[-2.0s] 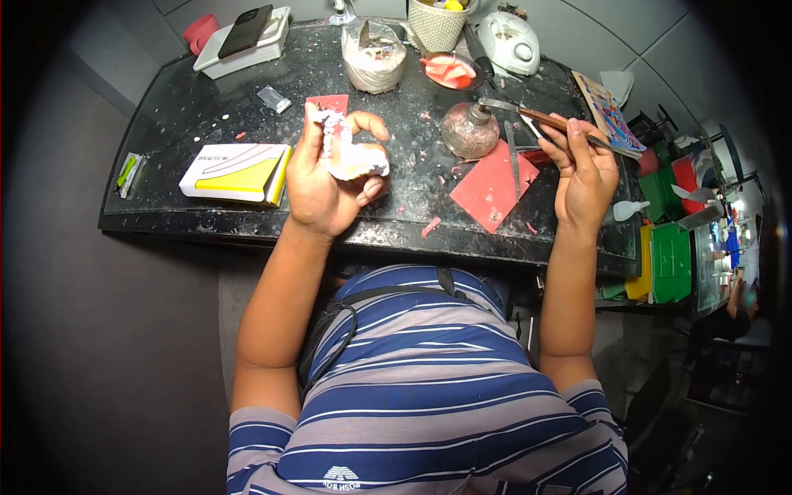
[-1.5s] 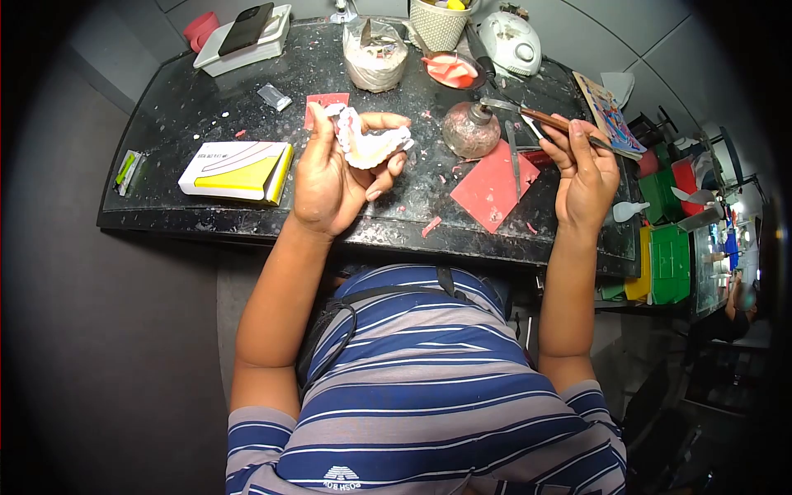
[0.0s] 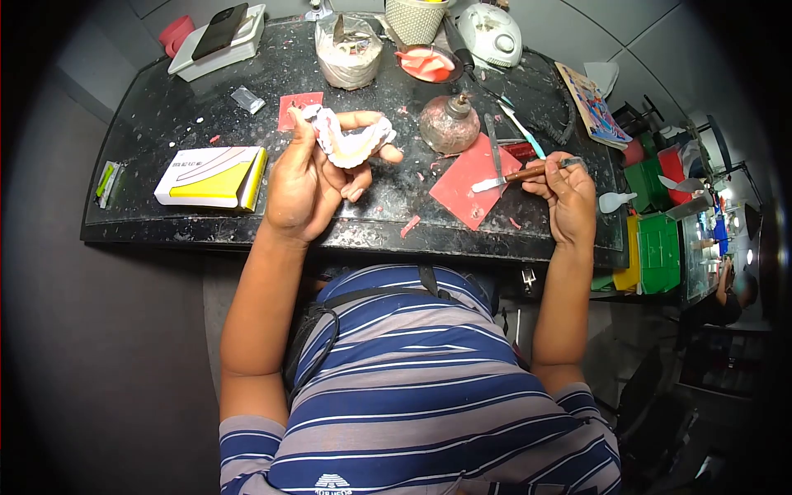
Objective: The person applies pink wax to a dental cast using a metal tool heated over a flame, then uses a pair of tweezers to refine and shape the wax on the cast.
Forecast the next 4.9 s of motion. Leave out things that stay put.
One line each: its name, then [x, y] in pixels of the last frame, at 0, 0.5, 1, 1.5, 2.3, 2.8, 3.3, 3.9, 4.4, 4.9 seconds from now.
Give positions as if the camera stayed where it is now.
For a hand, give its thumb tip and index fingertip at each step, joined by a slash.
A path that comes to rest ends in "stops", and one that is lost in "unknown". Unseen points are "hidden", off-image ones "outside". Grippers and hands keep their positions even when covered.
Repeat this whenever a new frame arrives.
white dental cast with pink wax: [348, 142] [349, 142] [350, 136] [365, 148] [365, 153] [361, 151] stops
wax knife with wooden handle: [528, 173] [526, 174] [529, 166] [546, 112] [452, 161] [446, 165] [447, 170] [452, 165] stops
left hand: [294, 109]/[379, 118] [299, 111]/[377, 118] [301, 109]/[374, 122] [327, 123]/[374, 123] [331, 125]/[374, 127] stops
right hand: [549, 158]/[544, 156] [546, 158]/[542, 160] [551, 154]/[544, 153] [566, 114]/[569, 108] [459, 175]/[482, 149] [452, 178]/[475, 156] [451, 181]/[474, 158] [466, 175]/[482, 157] [464, 173]/[479, 155] [463, 168]/[478, 151]

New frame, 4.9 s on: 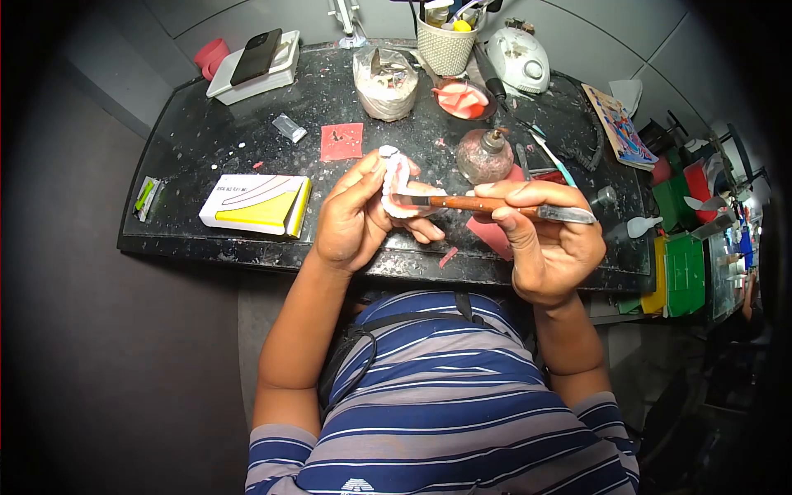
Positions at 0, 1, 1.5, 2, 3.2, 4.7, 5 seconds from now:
white dental cast with pink wax: [398, 188] [411, 168] [422, 190] [448, 211] [403, 185] [424, 220] [426, 220]
wax knife with wooden handle: [490, 205] [577, 154] [573, 158] [576, 165] [573, 158] [514, 206] [512, 201]
left hand: [373, 164]/[411, 167] [377, 166]/[395, 149] [445, 226]/[414, 142] [436, 199]/[444, 169] [421, 213]/[391, 145] [450, 256]/[420, 181] [459, 259]/[425, 178]
right hand: [499, 209]/[512, 193] [593, 155]/[591, 150] [589, 160]/[585, 151] [590, 164]/[585, 155] [587, 166]/[584, 154] [518, 207]/[520, 198] [518, 199]/[521, 193]

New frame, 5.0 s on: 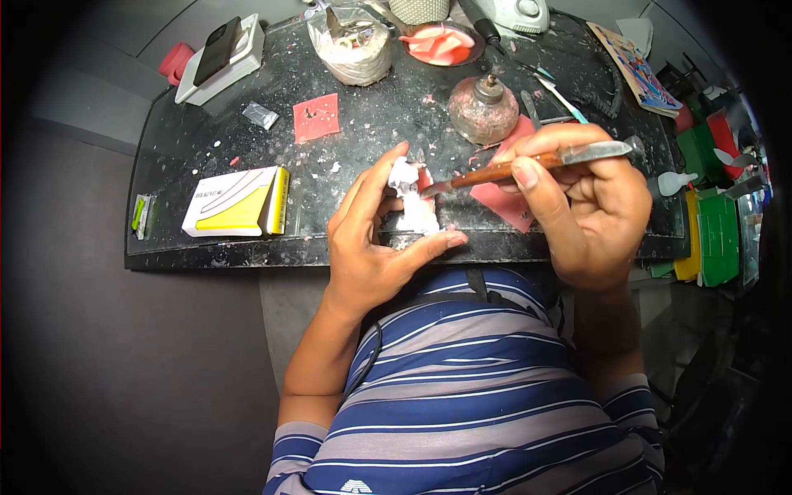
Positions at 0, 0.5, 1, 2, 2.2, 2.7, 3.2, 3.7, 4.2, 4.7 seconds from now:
white dental cast with pink wax: [413, 198] [409, 195] [407, 193] [401, 192] [398, 196] [345, 201] [378, 216] [392, 234] [390, 249] [393, 255]
wax knife with wooden handle: [514, 168] [511, 170] [507, 188] [514, 194] [508, 198] [590, 138] [508, 155] stops
slim flat steel tool (tweezers): [531, 110] [531, 110] [531, 110] [531, 110] [531, 110] [531, 110] [539, 135] [612, 122] [536, 260] [503, 282]
left hand: [460, 240]/[405, 147] [452, 237]/[396, 144] [449, 238]/[396, 143] [393, 219]/[394, 155] [357, 203]/[402, 165] [255, 173]/[388, 176] [288, 194]/[403, 191] [338, 263]/[418, 209] [359, 295]/[420, 224] [387, 326]/[420, 224]
right hand: [524, 164]/[527, 154] [525, 171]/[524, 152] [510, 195]/[511, 177] [517, 199]/[522, 180] [511, 207]/[515, 180] [619, 116]/[611, 119] [550, 174]/[560, 162] [647, 157]/[644, 149] [473, 248]/[481, 232] [445, 260]/[442, 248]

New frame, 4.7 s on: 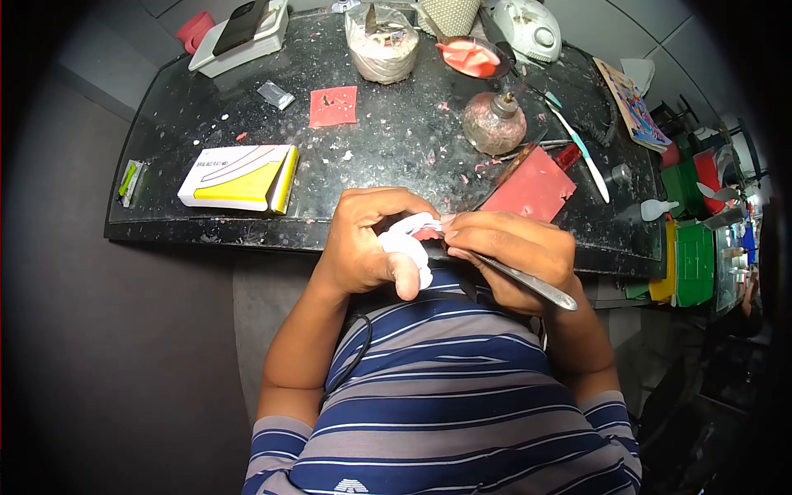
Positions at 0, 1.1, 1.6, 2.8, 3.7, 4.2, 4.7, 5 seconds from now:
white dental cast with pink wax: [410, 240] [406, 233] [423, 223] [416, 220] [411, 207] [413, 199] [406, 220] [403, 225]
slim flat steel tool (tweezers): [514, 272] [511, 265] [513, 279] [481, 286] [481, 279] [493, 267] [538, 265] [506, 278]
left hand: [410, 303]/[430, 218] [352, 208]/[426, 224] [406, 233]/[427, 210] [380, 210]/[420, 202] [351, 167]/[420, 203] [360, 149]/[421, 199] [349, 156]/[427, 216] [358, 163]/[424, 223]
right hand: [456, 251]/[458, 237] [455, 248]/[456, 239] [465, 241]/[472, 231] [452, 243]/[452, 226] [446, 230]/[452, 217] [470, 220]/[475, 209] [484, 226]/[490, 215] [445, 262]/[446, 242]

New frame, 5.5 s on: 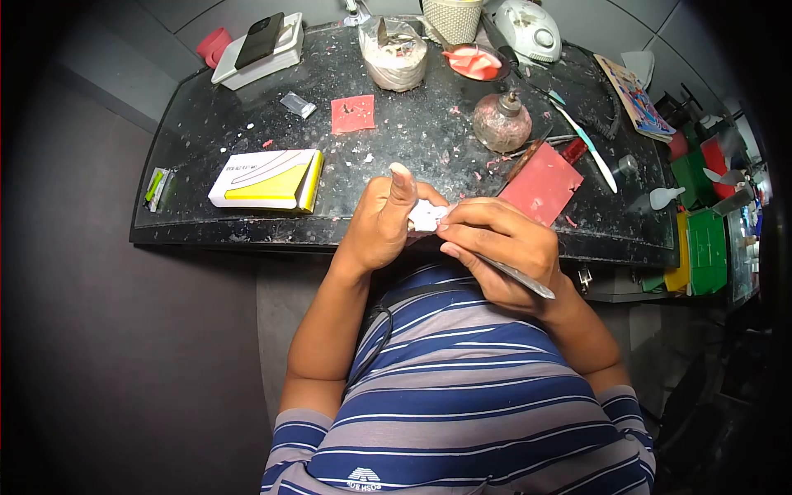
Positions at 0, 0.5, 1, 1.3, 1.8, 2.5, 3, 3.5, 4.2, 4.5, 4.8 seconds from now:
white dental cast with pink wax: [426, 218] [430, 218] [435, 223] [439, 226] [441, 232] [427, 218] [456, 213] [452, 214] [448, 221] stops
slim flat steel tool (tweezers): [500, 266] [508, 263] [513, 260] [516, 260] [523, 258] [549, 235] [543, 235] [519, 253] [528, 252] [535, 239] [538, 241]
left hand: [397, 164]/[445, 217] [407, 164]/[446, 221] [410, 168]/[448, 222] [415, 172]/[449, 221] [423, 178]/[447, 228] [380, 160]/[445, 219] [480, 244]/[457, 179] [474, 246]/[455, 181] [473, 252]/[457, 190] [464, 240]/[459, 193] [428, 214]/[456, 204]
right hand: [450, 250]/[449, 231] [459, 247]/[456, 231] [466, 246]/[462, 233] [469, 247]/[464, 234] [472, 251]/[467, 240] [501, 209]/[498, 202] [499, 213]/[503, 201] [480, 218]/[479, 203] [485, 225]/[483, 212] stops

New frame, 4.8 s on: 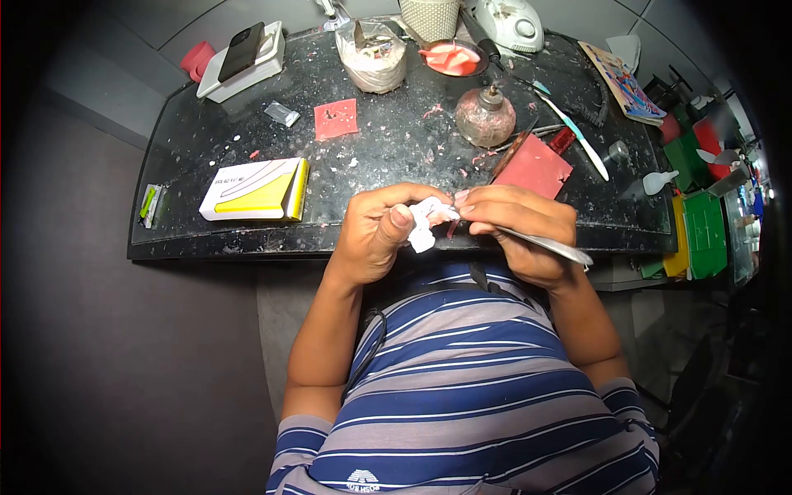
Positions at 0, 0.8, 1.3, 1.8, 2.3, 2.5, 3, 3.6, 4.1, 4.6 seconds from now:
white dental cast with pink wax: [427, 220] [431, 212] [431, 214] [430, 210] [410, 198] [425, 200] [429, 210] stops
slim flat steel tool (tweezers): [526, 236] [505, 255] [513, 255] [502, 265] [588, 179] [593, 169] [511, 234] [509, 239] [512, 238] [517, 236]
left hand: [408, 217]/[441, 204] [431, 250]/[436, 177] [420, 243]/[438, 178] [420, 239]/[436, 176] [348, 209]/[421, 152] [444, 252]/[418, 150] [448, 265]/[410, 164] [451, 264]/[414, 168] stops
right hand: [475, 223]/[471, 211] [463, 223]/[458, 209] [463, 225]/[460, 210] [454, 236]/[459, 219] [542, 169]/[537, 169] [545, 162]/[538, 159] [463, 219]/[462, 205] [463, 220]/[463, 209] [469, 220]/[468, 210] [470, 219]/[469, 208]

